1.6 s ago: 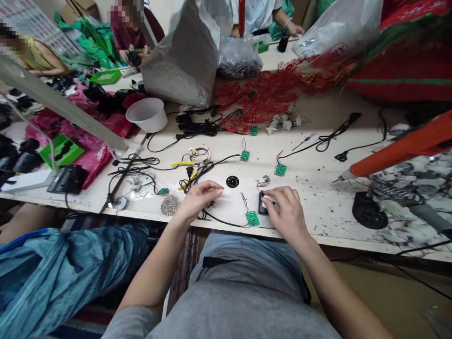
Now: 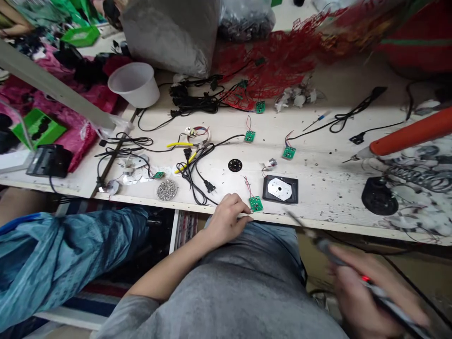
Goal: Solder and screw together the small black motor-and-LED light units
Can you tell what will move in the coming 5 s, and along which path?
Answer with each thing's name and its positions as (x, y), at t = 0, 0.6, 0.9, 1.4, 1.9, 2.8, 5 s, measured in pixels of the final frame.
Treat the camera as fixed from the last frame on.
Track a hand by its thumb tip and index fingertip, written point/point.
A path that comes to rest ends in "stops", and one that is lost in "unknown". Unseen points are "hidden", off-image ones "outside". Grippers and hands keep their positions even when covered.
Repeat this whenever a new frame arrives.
soldering iron: (357, 275) (309, 267) (306, 267) (305, 268) (305, 271) (304, 273) hidden
green circuit board with cord: (256, 203) (256, 204) (256, 204) (256, 204) (256, 204) (255, 204) (248, 184)
left hand: (250, 217)/(250, 214) (248, 206)/(247, 206) (251, 215)/(250, 216) (252, 216)/(249, 217) (251, 216)/(249, 217) (251, 216)/(248, 217) (255, 122)/(245, 122)
right hand: (340, 262)/(340, 250) (294, 254)/(286, 244) (289, 251)/(280, 242) (288, 252)/(279, 242) (289, 254)/(279, 246) (288, 254)/(279, 247) unknown

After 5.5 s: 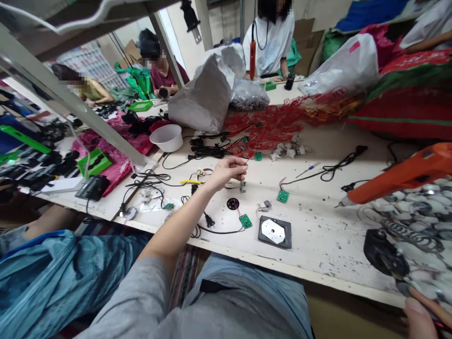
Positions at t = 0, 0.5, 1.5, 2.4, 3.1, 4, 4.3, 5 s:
soldering iron: hidden hidden outside (407, 329) (281, 249) (284, 255) (320, 274) (321, 302)
left hand: (252, 166)/(244, 167) (251, 233)/(250, 234) (258, 233)/(257, 234) (261, 233)/(261, 232) (266, 239)/(260, 235) (263, 240)/(262, 244) (259, 235)/(258, 240) (261, 237)/(259, 244)

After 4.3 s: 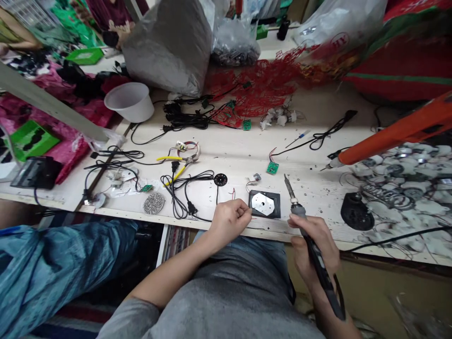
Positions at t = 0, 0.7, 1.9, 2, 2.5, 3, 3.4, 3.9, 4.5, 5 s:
soldering iron: (311, 245) (310, 269) (311, 260) (311, 259) (306, 257) (299, 263) (306, 264) (315, 264) (315, 263) (311, 258)
right hand: (292, 232)/(290, 216) (290, 250)/(285, 243) (290, 243)/(284, 235) (289, 242)/(284, 235) (286, 242)/(281, 233) (280, 244)/(273, 238) (287, 246)/(281, 240) (293, 244)/(288, 237) (293, 243)/(287, 237) (289, 240)/(283, 234)

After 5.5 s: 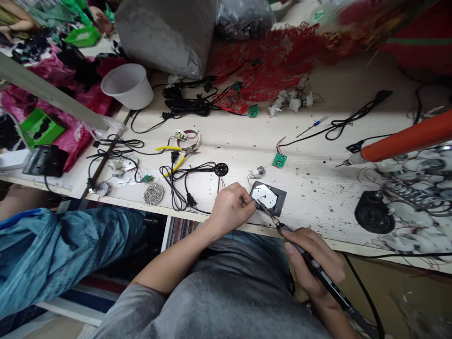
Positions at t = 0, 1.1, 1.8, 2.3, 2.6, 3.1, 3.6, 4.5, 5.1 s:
soldering iron: (312, 263) (307, 267) (329, 270) (336, 275) (330, 272) (322, 272) (315, 270) (307, 270) (315, 267)
small silver motor: (261, 170) (261, 170) (261, 170) (254, 170) (239, 179) stops
left hand: (249, 202)/(247, 207) (249, 202)/(248, 207) (248, 190)/(250, 188) (243, 179)/(247, 181) (249, 195)/(249, 199) (253, 202)/(255, 203) stops
right hand: (290, 242)/(282, 235) (285, 241)/(275, 237) (302, 246)/(299, 238) (305, 248)/(305, 239) (300, 247)/(299, 237) (299, 249)/(293, 242) (290, 244)/(282, 236) (284, 242)/(279, 237) (293, 245)/(287, 238)

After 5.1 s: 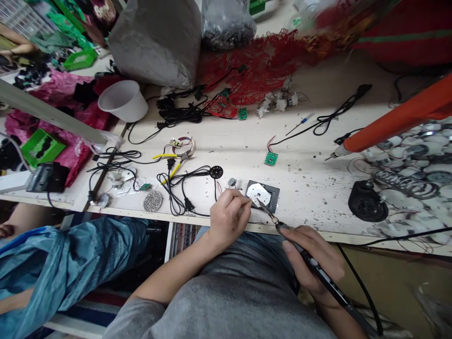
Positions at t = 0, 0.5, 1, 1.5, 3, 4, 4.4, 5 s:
soldering iron: (309, 259) (309, 262) (305, 261) (310, 260) (268, 217) (269, 217) (270, 220) (412, 280)
left hand: (249, 201)/(251, 201) (249, 204)/(252, 204) (250, 204)/(252, 205) (250, 204)/(252, 204) (244, 201)/(241, 204) (246, 201)/(247, 207) (245, 199)/(245, 203) (247, 197)/(245, 202)
right hand: (288, 240)/(280, 232) (288, 240)/(279, 234) (283, 238)/(274, 233) (290, 240)/(281, 232) (257, 205)/(256, 194) (257, 204)/(257, 194) (259, 207)/(257, 196) (386, 246)/(388, 240)

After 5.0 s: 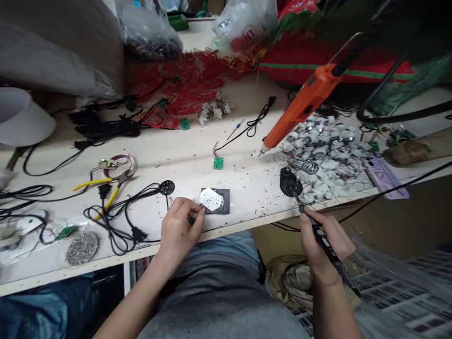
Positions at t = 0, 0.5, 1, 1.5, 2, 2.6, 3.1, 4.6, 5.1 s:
soldering iron: (320, 234) (325, 234) (329, 233) (256, 258) (246, 255) (246, 255) (249, 253) (247, 264) (261, 227)
right hand: (304, 215)/(303, 211) (304, 212)/(303, 207) (309, 210)/(309, 206) (240, 240)/(232, 237) (231, 236)/(224, 234) (231, 236)/(222, 235) (236, 237)/(228, 234) (235, 242)/(225, 245) (245, 217)/(242, 215)

